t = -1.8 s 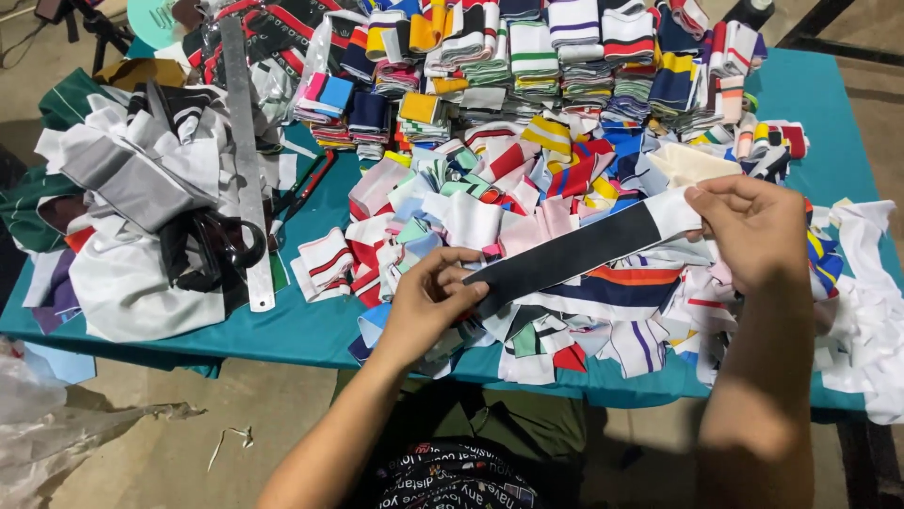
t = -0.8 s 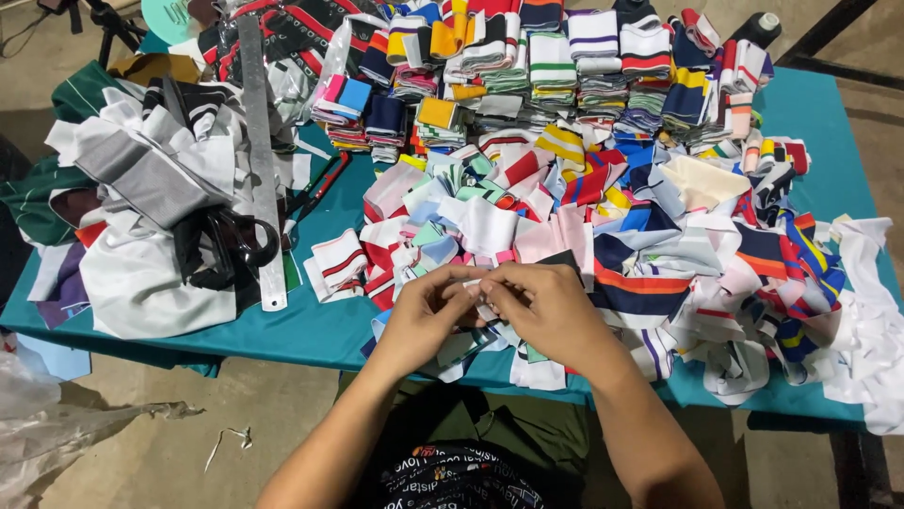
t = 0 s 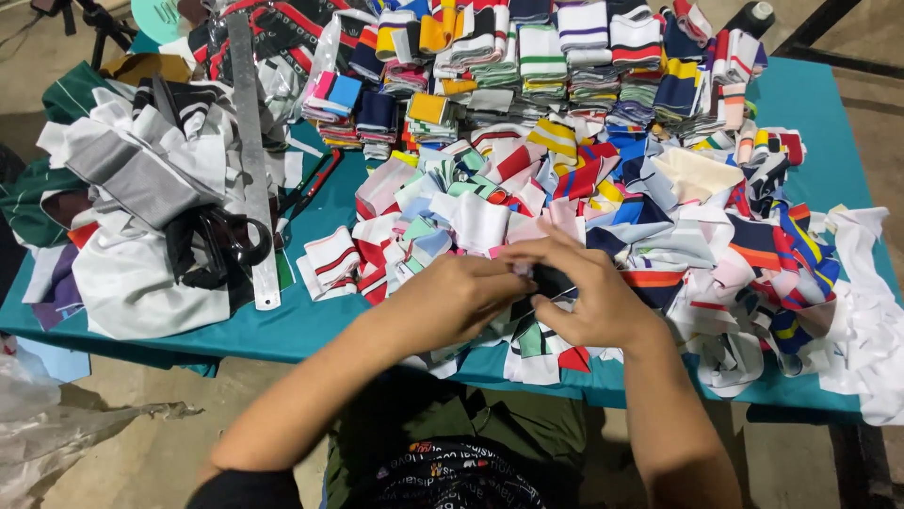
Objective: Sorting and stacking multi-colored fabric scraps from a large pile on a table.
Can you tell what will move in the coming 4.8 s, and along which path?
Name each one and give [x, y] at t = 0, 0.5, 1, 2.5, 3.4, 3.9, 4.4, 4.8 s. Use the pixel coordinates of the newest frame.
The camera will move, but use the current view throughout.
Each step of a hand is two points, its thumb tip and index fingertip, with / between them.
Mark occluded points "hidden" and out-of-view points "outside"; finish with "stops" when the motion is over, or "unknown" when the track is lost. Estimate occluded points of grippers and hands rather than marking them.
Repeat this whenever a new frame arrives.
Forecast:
black fabric strip with white end: [551, 281] [565, 227] [566, 246] [557, 253] [520, 212] [543, 209] [554, 201] [557, 204]
left hand: [512, 297]/[530, 295] [516, 217]/[534, 209] [522, 244]/[541, 222] [561, 234]/[565, 240] [523, 219]/[533, 211] [529, 221]/[543, 209] [541, 215]/[556, 186] [545, 215]/[547, 202]
right hand: [536, 296]/[504, 253] [586, 225]/[582, 218] [596, 246]/[582, 240] [600, 293]/[594, 250] [537, 209]/[536, 213] [557, 210]/[550, 199] [572, 204]/[568, 192] [570, 206]/[554, 196]

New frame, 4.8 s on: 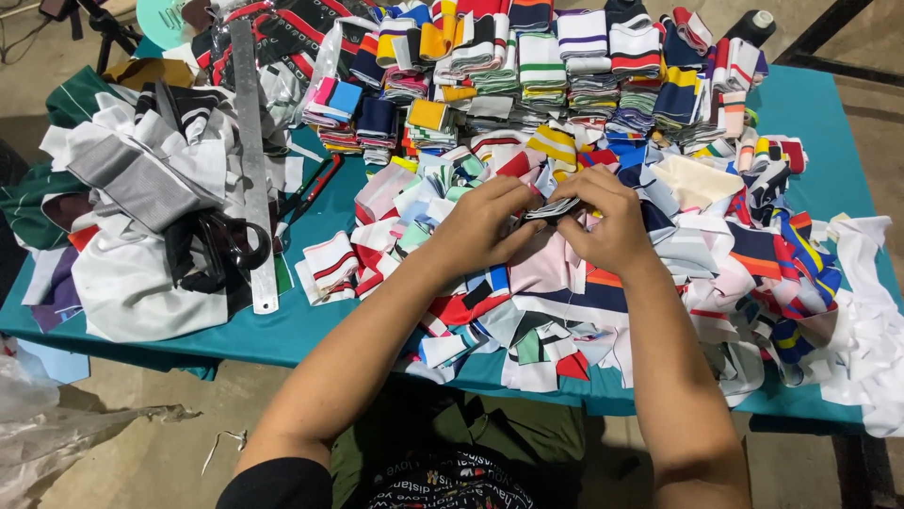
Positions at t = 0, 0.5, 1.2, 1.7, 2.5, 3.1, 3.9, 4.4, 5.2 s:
black fabric strip with white end: [551, 211] [550, 212] [544, 203] [528, 196] [526, 198] [538, 193] [536, 196] [540, 206] [541, 187]
left hand: [539, 222]/[541, 209] [539, 229]/[539, 189] [533, 216]/[542, 213] [517, 203]/[526, 202] [518, 166]/[521, 195] [532, 201]/[535, 189] [526, 199]/[531, 188] [532, 198]/[514, 208] [448, 168]/[440, 191]
right hand: [564, 213]/[548, 202] [570, 195]/[568, 183] [558, 189]/[550, 180] [540, 198]/[530, 192] [548, 199]/[533, 200] [538, 196]/[531, 197] [532, 217]/[531, 210] [538, 219]/[533, 205] [552, 197]/[546, 183]

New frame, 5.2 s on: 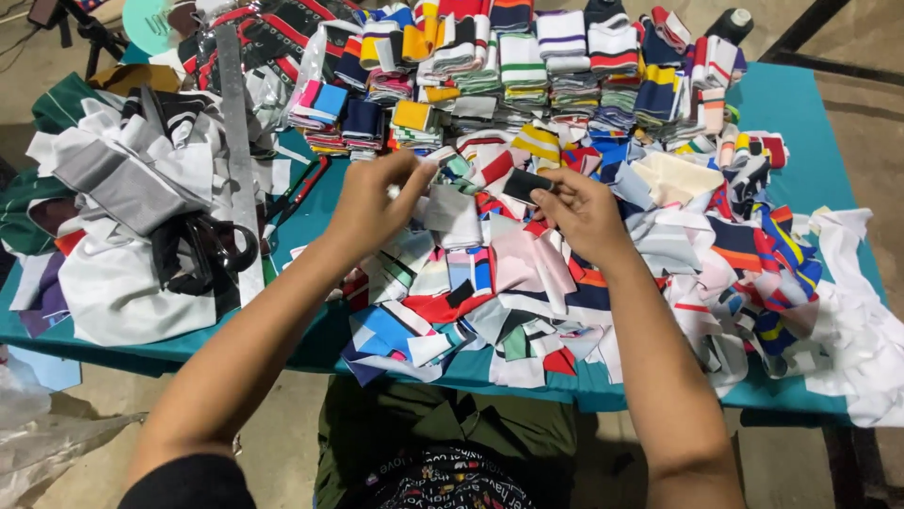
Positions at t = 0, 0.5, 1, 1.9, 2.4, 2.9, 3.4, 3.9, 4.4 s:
black fabric strip with white end: [527, 185] [501, 200] [361, 229] [363, 91] [360, 121] stops
left hand: [432, 167]/[425, 190] [262, 350]/[266, 340] [86, 267]/[97, 276] [367, 183]/[361, 179] [363, 182]/[363, 170] [363, 180]/[362, 172] [361, 178]/[358, 174] [364, 174]/[363, 172] [402, 224]/[382, 217]
right hand: [538, 195]/[531, 181] [508, 204]/[508, 189] [373, 232]/[365, 219] [367, 111]/[362, 90] [362, 129]/[358, 127] [363, 141]/[354, 123] [358, 151]/[345, 122] [390, 117]/[357, 117] [523, 223]/[526, 219]

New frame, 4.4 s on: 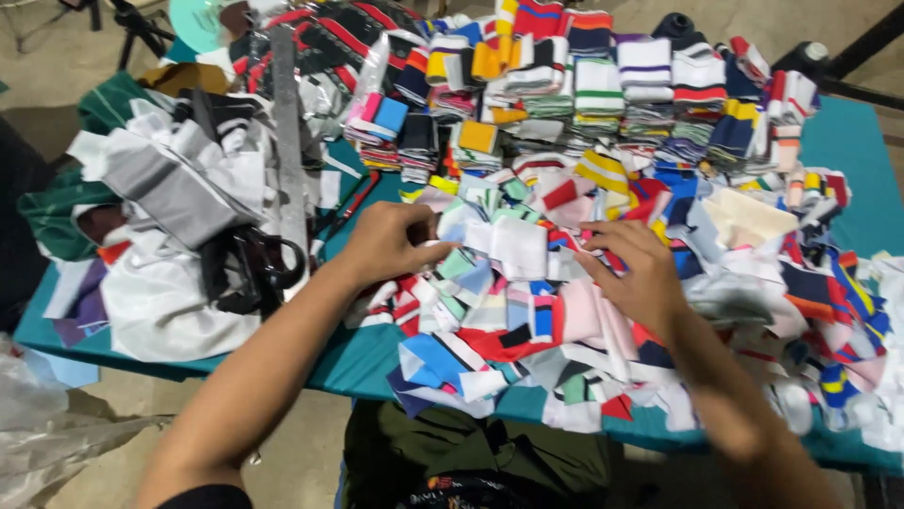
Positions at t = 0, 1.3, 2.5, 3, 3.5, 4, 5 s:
yellow and white striped fabric strip: [603, 173] [596, 236] [590, 235] [587, 233] [595, 231] [590, 226] [585, 231]
left hand: [451, 247]/[430, 238] [590, 248]/[564, 260] [562, 251]/[569, 238] [563, 248]/[566, 236] [567, 250]/[567, 236] [553, 226]/[550, 232] [547, 234]/[546, 225]
right hand: [578, 254]/[580, 250] [609, 242]/[606, 237] [630, 227]/[623, 221] [627, 227]/[619, 222] [627, 228]/[622, 223] [607, 236]/[607, 231] [696, 255]/[725, 221]

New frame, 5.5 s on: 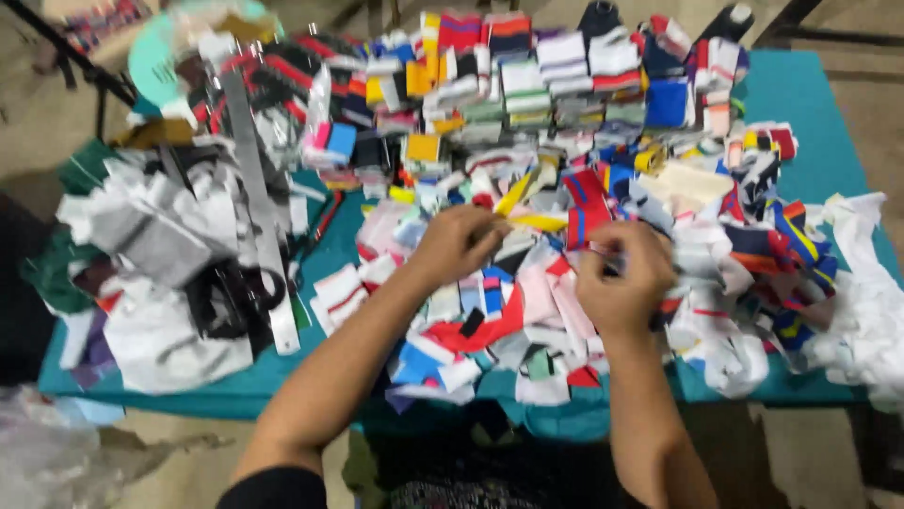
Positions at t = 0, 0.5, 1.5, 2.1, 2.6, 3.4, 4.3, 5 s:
yellow and white striped fabric strip: [528, 219] [526, 220] [590, 216] [583, 257] [583, 257] [583, 257] [583, 257] [493, 280]
left hand: [505, 234]/[507, 223] [499, 222]/[500, 229] [573, 379]/[555, 344] [469, 247]/[459, 228] [438, 228]/[434, 224] [532, 202]/[542, 174] [554, 195]/[558, 180] [468, 263]/[476, 253]
right hand: [600, 246]/[590, 245] [630, 262]/[635, 256] [593, 199]/[576, 171] [480, 365]/[493, 309] [465, 314]/[465, 317] [609, 223]/[604, 206] [655, 236]/[642, 201] [570, 319]/[546, 293]

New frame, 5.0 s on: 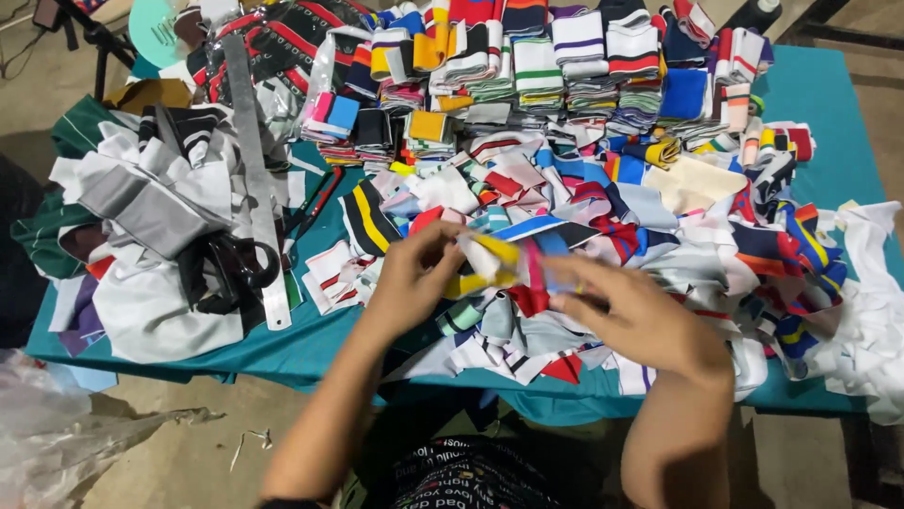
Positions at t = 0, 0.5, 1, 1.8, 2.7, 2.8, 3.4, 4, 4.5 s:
yellow and white striped fabric strip: [487, 263] [497, 289] [495, 256] [522, 242] [524, 255] [524, 244] [607, 269] [697, 219] [565, 280]
pale blue and pink fabric strip with bright blue band: [531, 254] [504, 251] [589, 236] [635, 228] stops
left hand: [464, 248]/[474, 238] [460, 256]/[464, 244] [429, 247]/[420, 235] [520, 193]/[515, 211] [542, 210]/[573, 189] [514, 181]/[547, 168] [581, 293]/[581, 210] [493, 256]/[521, 237] [526, 252]/[547, 225]
right hand: [565, 308]/[543, 281] [527, 284]/[526, 251] [702, 234]/[697, 185] [581, 251]/[567, 245] [496, 294]/[490, 276] [512, 295]/[497, 290] [610, 270]/[596, 250] [890, 214]/outside [587, 335]/[563, 315]

